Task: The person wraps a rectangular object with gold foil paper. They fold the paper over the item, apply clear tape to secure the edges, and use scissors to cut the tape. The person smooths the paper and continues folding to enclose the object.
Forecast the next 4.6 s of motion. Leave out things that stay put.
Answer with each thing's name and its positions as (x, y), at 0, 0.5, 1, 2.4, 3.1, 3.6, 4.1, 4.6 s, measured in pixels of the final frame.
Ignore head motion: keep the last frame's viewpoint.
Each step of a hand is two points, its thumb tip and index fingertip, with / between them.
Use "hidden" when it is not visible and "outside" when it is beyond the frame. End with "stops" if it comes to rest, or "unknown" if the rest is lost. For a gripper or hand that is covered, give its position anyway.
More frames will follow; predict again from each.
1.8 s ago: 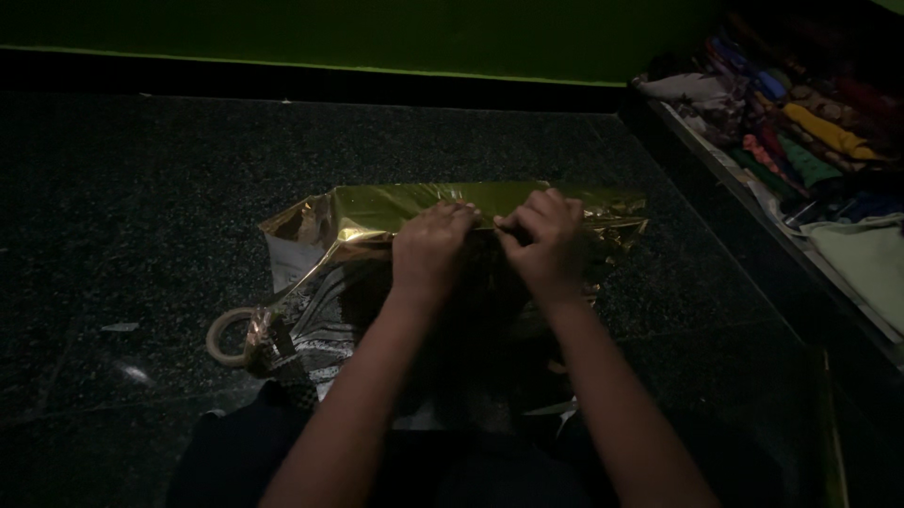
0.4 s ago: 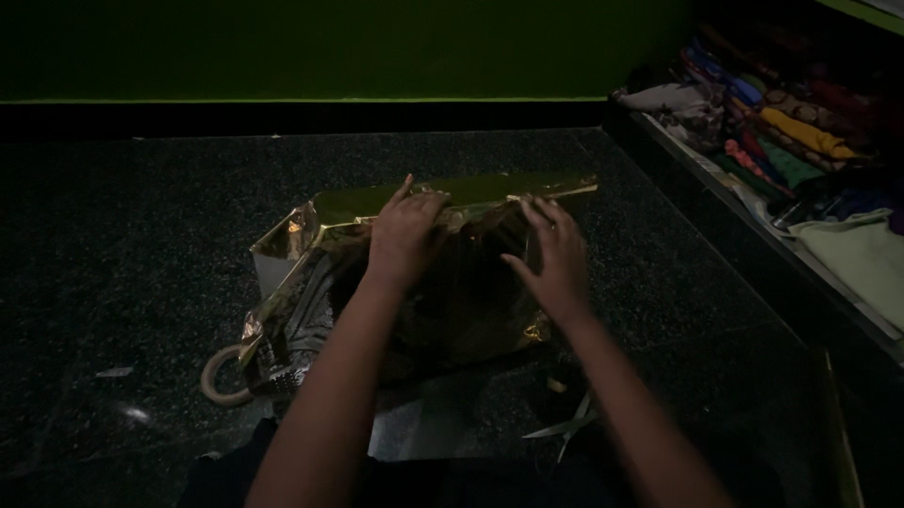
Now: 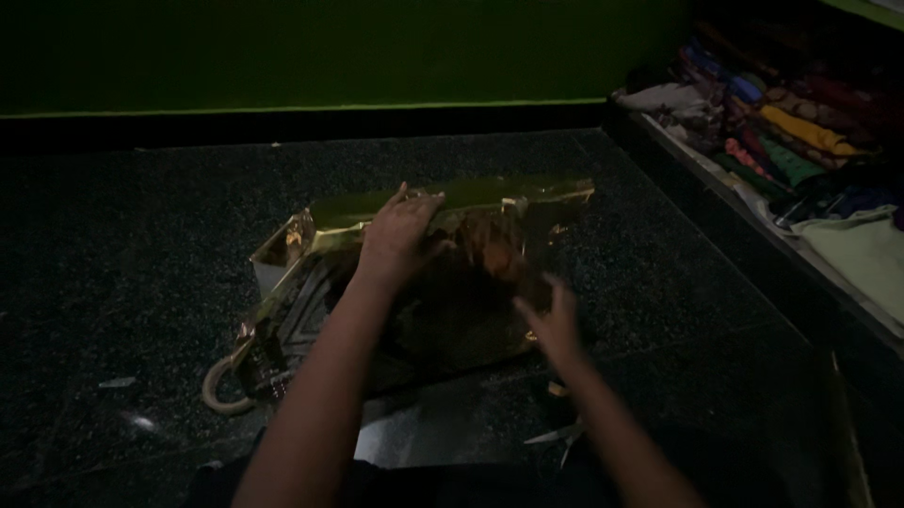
rectangular box wrapped in gold foil: (421, 289) (424, 311) (429, 315) (420, 329) (428, 329) (426, 320) stops
left hand: (447, 241)/(441, 191) (259, 331)/(272, 308) (274, 336)/(317, 326) (303, 343)/(301, 352) (354, 337)/(314, 324) (432, 340)/(400, 315) (336, 277)/(305, 264) (342, 277)/(321, 265)
right hand: (514, 306)/(545, 274) (507, 335)/(520, 306) (512, 337)/(518, 314) (523, 311)/(534, 316) (576, 306)/(580, 299) (473, 344)/(481, 309) (470, 341)/(483, 300) (474, 342)/(482, 298)

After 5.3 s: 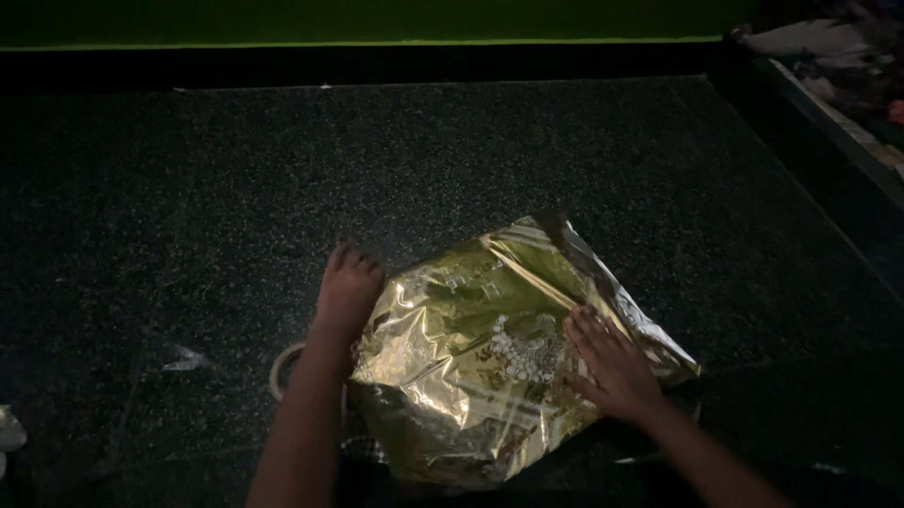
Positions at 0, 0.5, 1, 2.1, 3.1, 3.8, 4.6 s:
rectangular box wrapped in gold foil: (494, 353) (533, 364) (533, 353) (573, 373) (571, 414) (582, 488) (575, 499)
left hand: (379, 283)/(379, 273) (422, 388)/(426, 373) (411, 322)/(416, 334) (343, 269)/(397, 290) (375, 434)/(388, 334) outside/(381, 390) outside/(388, 423)
right hand: (565, 376)/(571, 321) (592, 327)/(579, 280) (621, 350)/(625, 391) (729, 236)/(686, 277) (706, 394)/(736, 337) outside/(721, 442) (514, 460)/(461, 496)

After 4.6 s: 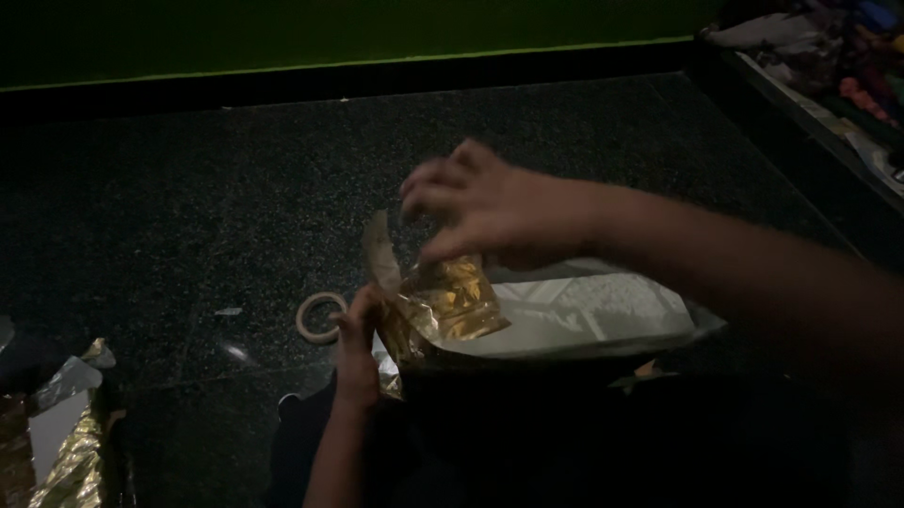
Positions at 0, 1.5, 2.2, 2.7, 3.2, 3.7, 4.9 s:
rectangular box wrapped in gold foil: (523, 332) (524, 351) (546, 329) (554, 333) (559, 347) (566, 358) (575, 348)
left hand: (325, 317)/(391, 291) (439, 311)/(428, 272) (443, 310)/(434, 282) (438, 306)/(437, 294) (446, 323)/(452, 304) (419, 337)/(411, 319) (410, 318)/(388, 299)
right hand: (465, 264)/(428, 272) (500, 318)/(487, 319) (552, 339)/(537, 329) (478, 316)/(453, 246) (465, 349)/(451, 338) (484, 301)/(453, 288) (497, 346)/(441, 300)

